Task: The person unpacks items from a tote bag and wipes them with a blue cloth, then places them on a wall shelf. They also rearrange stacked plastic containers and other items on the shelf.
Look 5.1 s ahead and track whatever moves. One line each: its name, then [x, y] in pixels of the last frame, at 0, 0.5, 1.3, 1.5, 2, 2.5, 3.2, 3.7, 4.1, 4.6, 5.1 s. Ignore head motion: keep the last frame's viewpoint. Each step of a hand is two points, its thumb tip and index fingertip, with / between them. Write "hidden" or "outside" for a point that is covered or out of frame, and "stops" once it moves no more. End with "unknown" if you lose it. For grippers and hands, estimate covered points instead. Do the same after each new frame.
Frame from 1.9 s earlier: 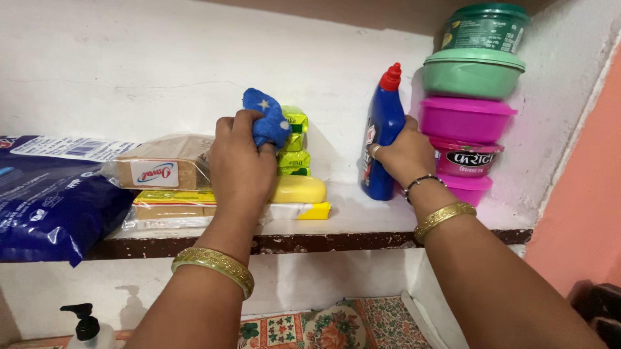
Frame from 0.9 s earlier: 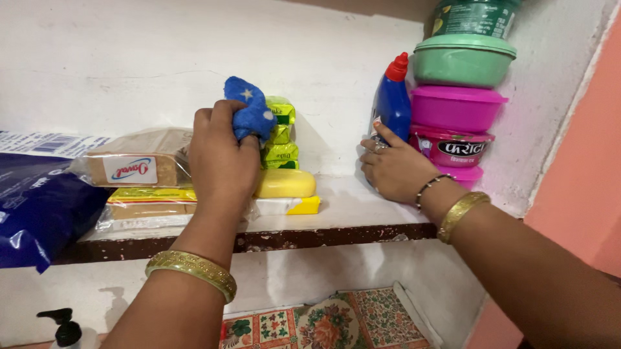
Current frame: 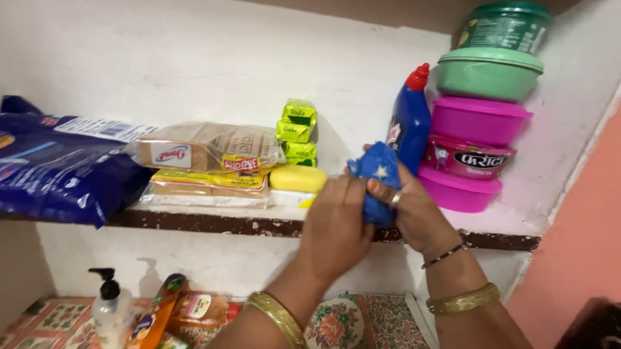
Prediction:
blue cloth with white stars and dots: [378, 179] [348, 187] [27, 123] stops
left hand: [366, 212]/[368, 178] [322, 206]/[349, 179] [315, 142]/[301, 69] [324, 144]/[304, 96] [319, 137]/[308, 101] [333, 116]/[310, 107] [319, 120]/[303, 100] [276, 183]/[271, 157] [175, 330]/[176, 324] outside/[62, 345] outside/[91, 348]
right hand: [372, 181]/[367, 152] [364, 176]/[337, 164] [307, 205]/[309, 165] [307, 204]/[311, 166] [309, 204]/[312, 168] [318, 197]/[317, 170] [308, 191]/[318, 170] [323, 214]/[325, 201] [287, 339]/[285, 319] [198, 344]/[198, 320] outside/[123, 348]

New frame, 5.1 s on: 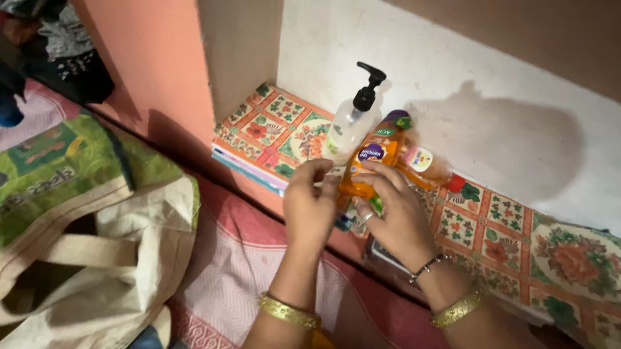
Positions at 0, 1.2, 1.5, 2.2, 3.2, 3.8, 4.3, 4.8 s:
blue cloth with white stars and dots: outside outside outside [392, 219] [462, 200] [536, 218] [509, 217] [443, 181]
green Dyna soap bar: [375, 204] [375, 204] [375, 204] hidden [532, 241] [499, 218] [477, 203] [452, 193]
left hand: [331, 178]/[329, 164] outside outside [394, 209]/[396, 170] [462, 217]/[489, 188] [598, 261]/[606, 238] [525, 259]/[542, 230] [451, 218]/[462, 182]
right hand: [360, 202]/[360, 178] outside outside [413, 186]/[416, 152] [569, 257]/[538, 204] [580, 241]/[536, 230] [514, 215]/[481, 204] [446, 172]/[416, 175]

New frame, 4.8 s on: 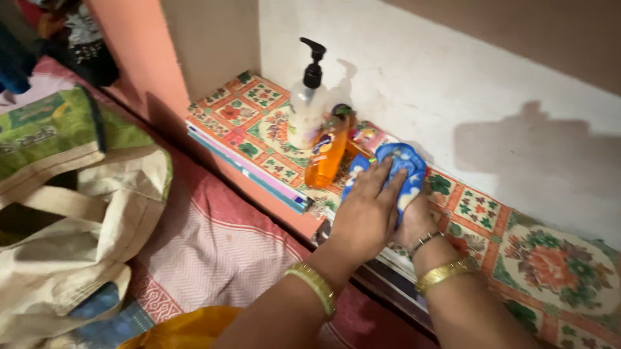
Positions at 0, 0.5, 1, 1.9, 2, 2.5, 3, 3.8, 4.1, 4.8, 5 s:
blue cloth with white stars and dots: [396, 173] [386, 167] [379, 183] [393, 153] [380, 158] [382, 157] [388, 149] outside outside [415, 119] [477, 136]
green Dyna soap bar: [413, 187] [391, 178] [372, 170] [393, 199] [392, 196] [391, 190] [395, 185] outside hidden [533, 42] outside
left hand: [392, 205]/[400, 168] [399, 205]/[391, 174] [395, 214]/[397, 188] [395, 169]/[386, 146] [386, 180]/[376, 156] [379, 158]/[374, 146] [386, 159]/[379, 143] [559, 136]/outside outside outside outside
right hand: [403, 165]/[376, 168] [398, 177]/[373, 175] [403, 170]/[382, 174] [404, 171]/[380, 172] [406, 170]/[382, 168] [404, 171]/[381, 169] [404, 172]/[381, 173] outside/[469, 6] outside [575, 2]/[445, 40] outside/[472, 13]

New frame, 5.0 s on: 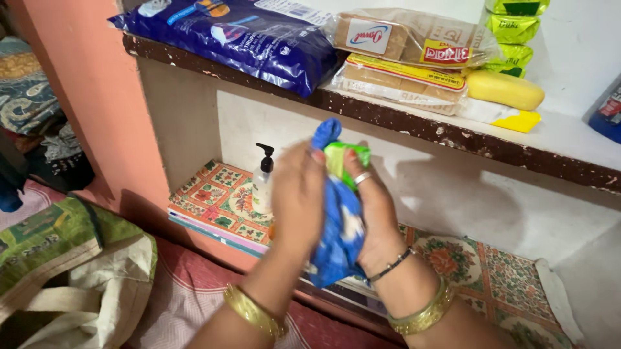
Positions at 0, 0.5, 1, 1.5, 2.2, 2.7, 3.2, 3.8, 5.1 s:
blue cloth with white stars and dots: [338, 213] [322, 219] [356, 242] [305, 212] [354, 251] [313, 207] [341, 206] [337, 200] [333, 194]
green Dyna soap bar: [346, 162] [342, 165] [343, 172] [342, 234] [327, 222] [336, 234] [343, 230] [350, 225] [351, 221]
left hand: [316, 155]/[321, 144] [321, 139]/[339, 132] [339, 189]/[329, 160] [300, 128]/[281, 134] [370, 287]/[360, 259] [318, 197]/[314, 193] [339, 223]/[337, 211] [337, 215]/[334, 206] [337, 214]/[337, 202]
right hand: [357, 154]/[337, 155] [352, 160]/[332, 158] [353, 162]/[349, 145] [338, 196]/[316, 198] [356, 218]/[324, 228] [326, 248]/[325, 217] [329, 239]/[327, 221] [330, 234]/[331, 211] [337, 238]/[336, 212]

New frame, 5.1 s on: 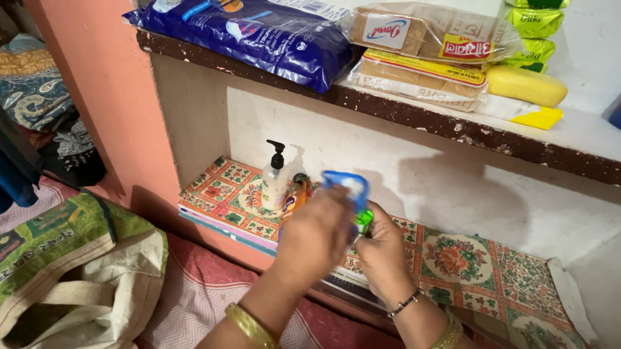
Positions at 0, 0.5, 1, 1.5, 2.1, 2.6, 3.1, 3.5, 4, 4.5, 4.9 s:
blue cloth with white stars and dots: [345, 192] [327, 180] [340, 208] [352, 230] [301, 195] [295, 181] [297, 202] [304, 186] [289, 191] [315, 207] [358, 218]
green Dyna soap bar: [363, 219] [354, 209] [351, 248] [371, 208] [335, 219] [320, 207] [337, 189] [347, 206] [328, 203] [342, 190] [360, 183]
left hand: [350, 213]/[350, 200] [332, 196]/[332, 187] [342, 204]/[339, 197] [367, 240]/[344, 213] [318, 189]/[313, 180] [321, 186]/[308, 167] [316, 194]/[296, 182] [330, 193]/[320, 170] [316, 185]/[299, 168] [335, 196]/[317, 177] [374, 231]/[366, 212]
right hand: [348, 236]/[347, 210] [347, 224]/[353, 196] [360, 208]/[347, 205] [387, 193]/[364, 195] [332, 220]/[331, 200] [335, 214]/[329, 202] [336, 211]/[336, 199] [346, 219]/[352, 180] [334, 240]/[351, 184] [346, 231]/[359, 187] [389, 202]/[352, 202]

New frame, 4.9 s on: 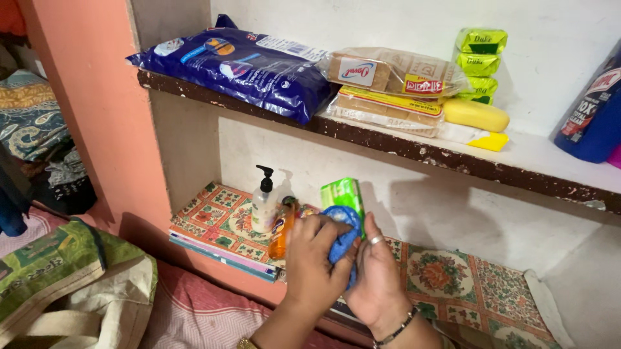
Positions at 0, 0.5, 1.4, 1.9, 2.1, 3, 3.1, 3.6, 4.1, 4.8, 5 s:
blue cloth with white stars and dots: [343, 231] [348, 233] [324, 229] [325, 236] [354, 265] [339, 260] [349, 268] [333, 228] [336, 223] [338, 240] [322, 234]
green Dyna soap bar: [343, 201] [348, 209] [342, 226] [341, 223] [334, 210] [336, 220] [323, 217] [312, 213] [302, 209] [305, 216] [333, 260]
left hand: [356, 242]/[349, 225] [344, 256]/[353, 229] [321, 218]/[324, 196] [325, 226]/[327, 202] [347, 255]/[352, 232] [336, 256]/[339, 235] [345, 258]/[348, 237] [359, 239]/[346, 218] [351, 239]/[340, 213] [359, 265]/[344, 231] [336, 218]/[325, 200]
right hand: [370, 216]/[338, 218] [374, 220]/[343, 221] [360, 222]/[334, 228] [360, 222]/[333, 226] [366, 220]/[339, 223] [358, 222]/[341, 228] [354, 231]/[336, 236] [341, 244]/[321, 246] [346, 235]/[324, 237] [349, 244]/[325, 247] [338, 246]/[319, 252]

